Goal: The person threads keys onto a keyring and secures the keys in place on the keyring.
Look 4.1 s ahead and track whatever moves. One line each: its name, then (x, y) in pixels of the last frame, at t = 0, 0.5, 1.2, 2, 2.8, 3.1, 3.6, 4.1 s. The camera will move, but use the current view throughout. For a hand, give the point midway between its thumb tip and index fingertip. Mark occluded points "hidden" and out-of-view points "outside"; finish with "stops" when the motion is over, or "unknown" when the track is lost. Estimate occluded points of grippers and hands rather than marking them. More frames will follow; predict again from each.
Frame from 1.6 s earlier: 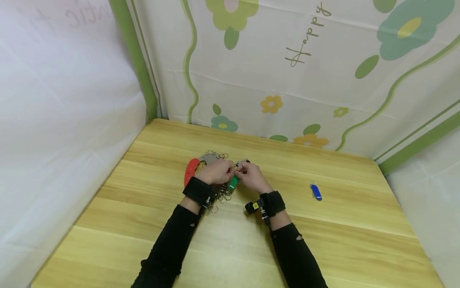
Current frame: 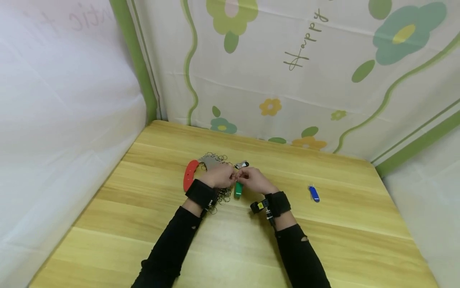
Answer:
left hand: (230, 182) (227, 176) (224, 177) (218, 185) (227, 189) (228, 190) (231, 189) (232, 189)
right hand: (236, 181) (238, 182) (243, 180) (295, 187) (319, 202) (317, 201) (313, 196) (310, 192)

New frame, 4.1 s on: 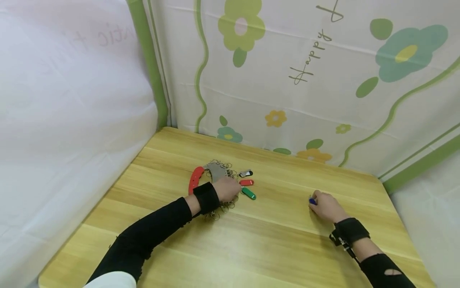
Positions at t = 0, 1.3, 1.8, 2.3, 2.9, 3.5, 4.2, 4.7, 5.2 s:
key with blue tag: (313, 201) hidden hidden (270, 207) (252, 195) (246, 198) (246, 195) stops
left hand: (235, 197) (235, 198) (233, 193) (232, 189) (232, 189) stops
right hand: (312, 204) (302, 202) (285, 202) (265, 203) (249, 191) (247, 191) (246, 186) (243, 187) (240, 187)

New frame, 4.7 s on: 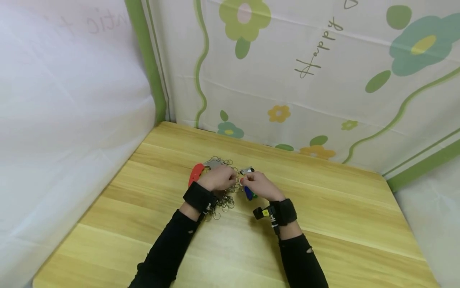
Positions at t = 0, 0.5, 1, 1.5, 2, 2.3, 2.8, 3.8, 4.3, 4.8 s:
key with blue tag: (249, 193) (248, 193) (248, 191) (244, 184) hidden hidden hidden hidden hidden hidden
right hand: (245, 186) (241, 185) (239, 185) (236, 188) stops

